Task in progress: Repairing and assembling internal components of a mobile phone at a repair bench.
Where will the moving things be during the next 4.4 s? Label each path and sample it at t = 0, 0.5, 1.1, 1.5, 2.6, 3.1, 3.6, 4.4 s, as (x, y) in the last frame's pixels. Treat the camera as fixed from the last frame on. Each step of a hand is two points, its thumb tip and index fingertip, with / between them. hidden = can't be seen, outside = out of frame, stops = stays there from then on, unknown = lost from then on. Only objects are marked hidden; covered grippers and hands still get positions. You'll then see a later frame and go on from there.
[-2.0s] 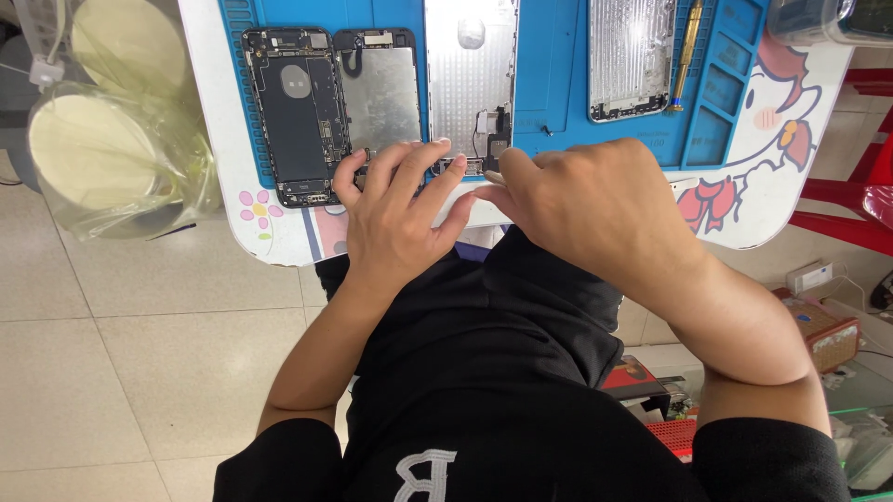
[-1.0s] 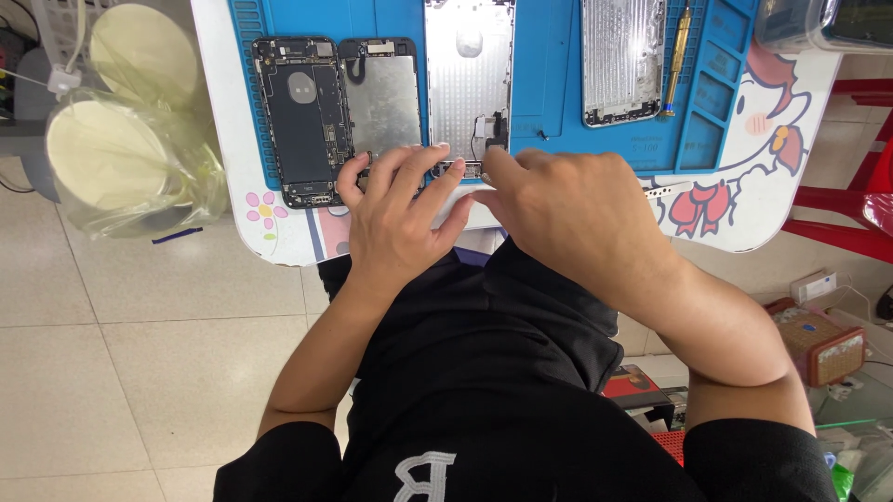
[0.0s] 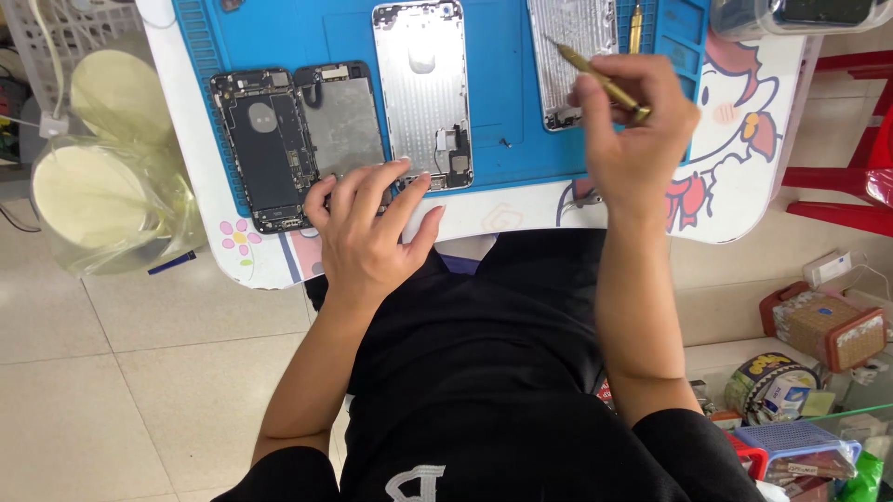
gold precision screwdriver with black-and-gold cap: (600, 78) (583, 89) (553, 150) (520, 173) (519, 181) (533, 172) (530, 172) (525, 172)
left hand: (440, 209)/(423, 182) (442, 208)/(425, 183) (440, 204)/(423, 180) (460, 201)/(430, 164) (447, 192)/(433, 183) (448, 194)/(433, 190) (449, 197)/(436, 188) (453, 192)/(443, 185)
right hand: (591, 70)/(608, 62) (570, 82)/(583, 73) (540, 145)/(552, 136) (512, 174)/(516, 165) (512, 180)/(516, 171) (543, 164)/(531, 163) (538, 165)/(525, 161) (525, 170)/(517, 165)

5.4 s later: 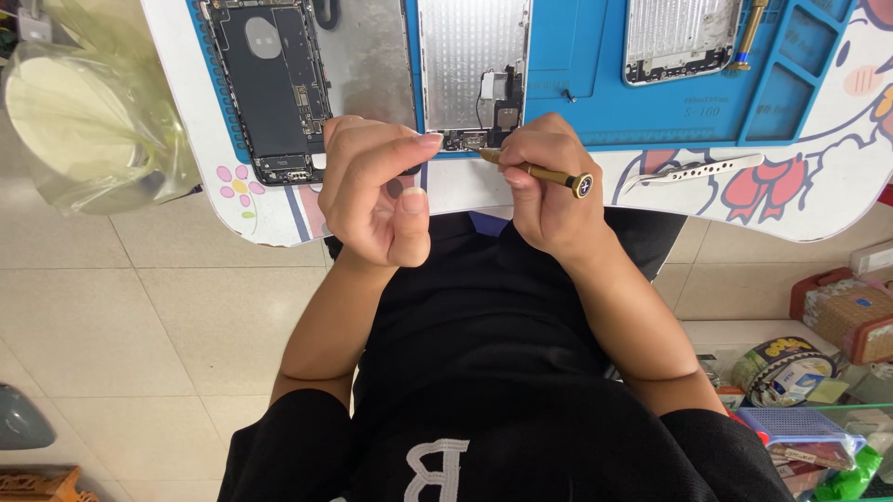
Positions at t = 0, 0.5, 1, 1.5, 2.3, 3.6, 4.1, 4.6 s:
gold precision screwdriver with black-and-gold cap: (533, 170) (529, 174) (509, 172) (511, 139) (600, 129) stops
left hand: (421, 186)/(423, 139) (424, 189)/(431, 142) (424, 187)/(433, 141) (417, 183)/(428, 141) (503, 168)/(496, 149) (513, 172)/(491, 159) (507, 166)/(492, 162) (506, 163)/(493, 161)
right hand: (497, 167)/(515, 150) (492, 167)/(510, 151) (467, 163)/(493, 146) (469, 138)/(492, 129) (604, 126)/(588, 120) (595, 130)/(581, 127) (593, 129)/(578, 124) (598, 130)/(583, 118)

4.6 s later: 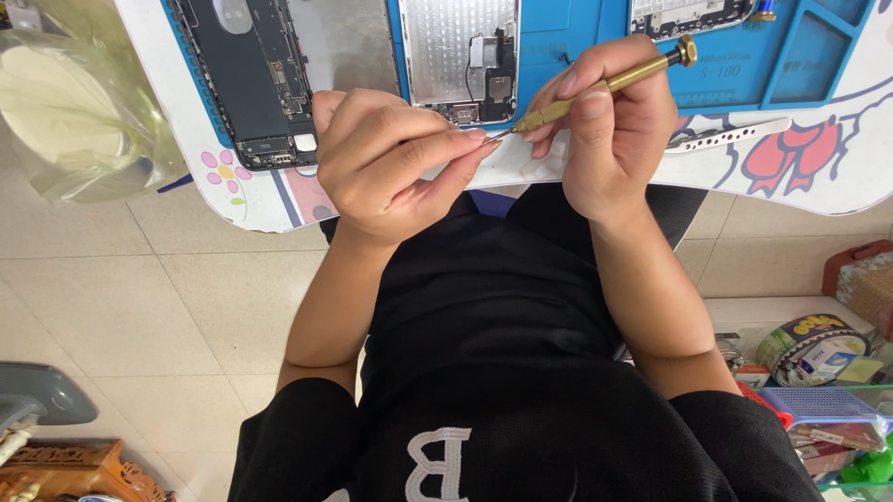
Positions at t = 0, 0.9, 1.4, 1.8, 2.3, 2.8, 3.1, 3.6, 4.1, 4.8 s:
left hand: (493, 138)/(477, 136) (493, 140)/(477, 139) (492, 141)/(474, 140) (490, 141)/(476, 139) (492, 141)/(477, 137) (493, 138)/(478, 134) (502, 146)/(478, 125) (497, 144)/(475, 134) (496, 144)/(479, 138) (490, 181)/(448, 115)

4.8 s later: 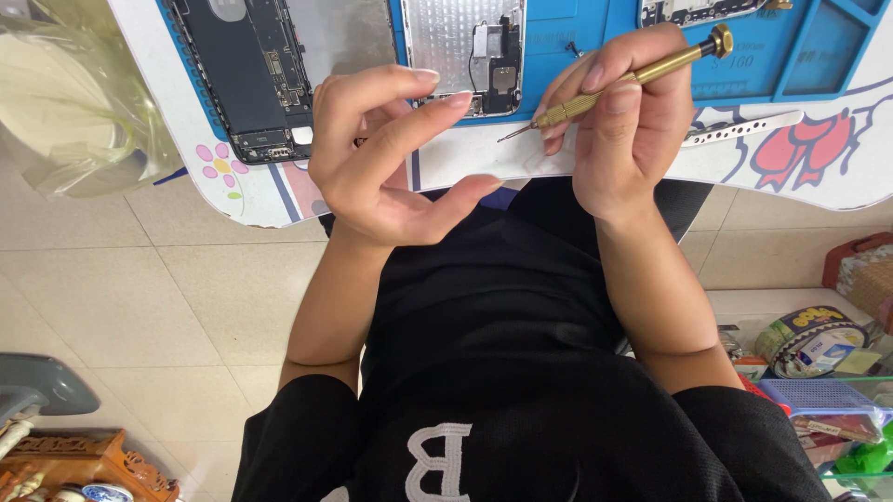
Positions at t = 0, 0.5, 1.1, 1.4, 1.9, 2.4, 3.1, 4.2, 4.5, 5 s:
gold precision screwdriver with black-and-gold cap: (625, 84) (532, 107) (528, 119) (522, 122) (515, 133) (507, 138) (477, 157) hidden hidden hidden
left hand: (499, 173)/(456, 103) (397, 137)/(407, 84) (407, 151)/(416, 89) (411, 147)/(419, 88) (414, 147)/(425, 89) (400, 135)/(431, 99) (479, 153)/(455, 126) (388, 180)/(360, 103) (400, 175)/(377, 103) (404, 171)/(381, 99)
right hand: (622, 89)/(604, 75) (485, 113)/(509, 93) (485, 117)/(515, 95) (473, 121)/(505, 97) (461, 133)/(495, 107) (446, 144)/(485, 113) (446, 129)/(482, 120) (442, 153)/(497, 126) (462, 122)/(497, 133) (424, 145)/(499, 126)

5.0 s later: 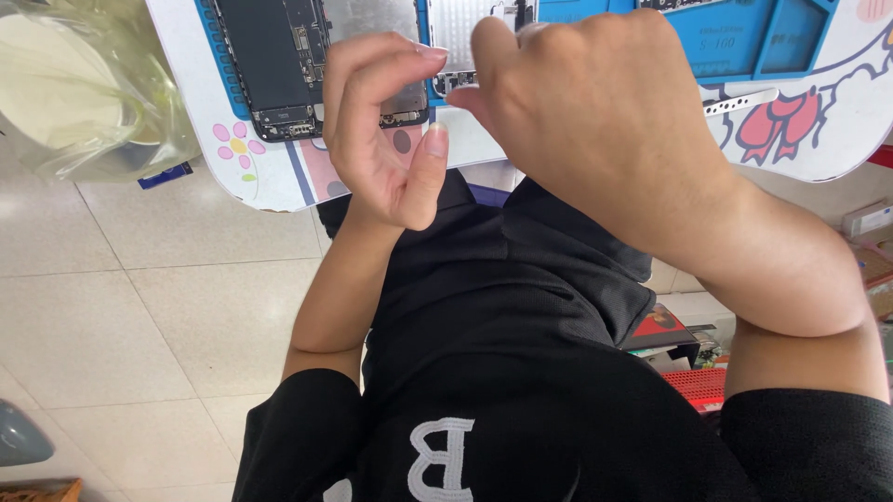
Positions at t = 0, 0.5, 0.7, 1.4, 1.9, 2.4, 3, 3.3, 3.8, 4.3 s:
gold precision screwdriver with black-and-gold cap: hidden hidden hidden (714, 24) (688, 12) (686, 18) (693, 20) (695, 18) (690, 18) (695, 51)
tiny metal bracket: (577, 25) (577, 25) (577, 25) (577, 25) (577, 25) (577, 25) (576, 25) (574, 18) (568, 47) (607, 109)
left hand: (445, 131)/(429, 58) (448, 130)/(429, 56) (444, 129)/(429, 58) (462, 101)/(455, 58) (467, 92)/(461, 63) (559, 38)/(568, 25) (559, 12)/(557, 23) (562, 6)/(555, 11) (569, 46)/(572, 69) (601, 114)/(604, 113)
right hand: (462, 107)/(538, 81) (476, 95)/(521, 87) (473, 94)/(520, 89) (705, 9)/(724, 10) (691, 18)/(670, 3) (688, 16)/(665, 0) (694, 21)/(671, 4) (694, 17)/(671, 0) (695, 23)/(670, 4) (616, 89)/(651, 82)

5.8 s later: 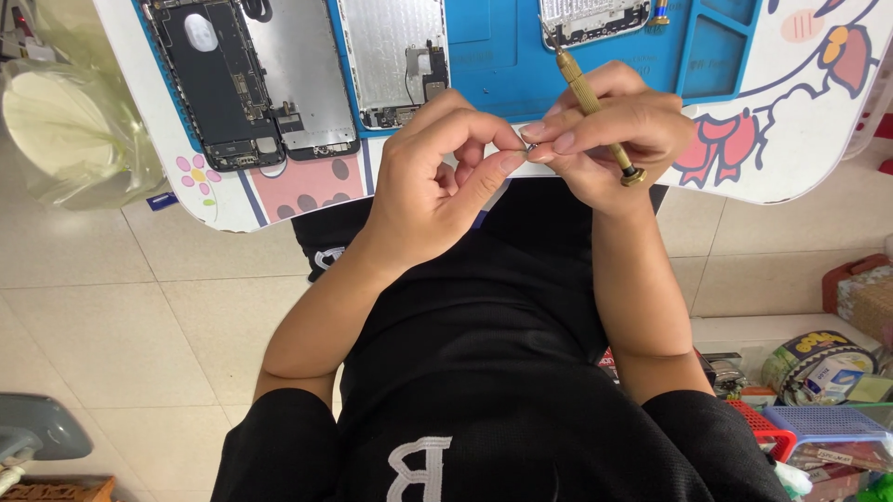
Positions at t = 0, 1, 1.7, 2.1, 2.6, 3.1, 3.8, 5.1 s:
gold precision screwdriver with black-and-gold cap: (593, 112) (563, 97) (557, 74) (543, 43) (515, 32) stops
tiny metal bracket: (527, 145) (492, 131) (465, 134) (446, 145) (453, 150) (457, 170) (397, 122) (416, 111)
left hand: (519, 154)/(513, 150) (480, 139)/(472, 131) (455, 136)/(445, 129) (438, 147)/(425, 142) (446, 150)/(431, 142) (447, 174)/(436, 161) (362, 152)/(354, 143) (403, 164)/(390, 133)
right hand: (531, 153)/(557, 139) (508, 127)/(531, 127) (551, 106)/(526, 57) (552, 58)/(543, 52) (505, 110)/(496, 80) (469, 168)/(467, 157) (408, 123)/(403, 111) (428, 126)/(412, 105)

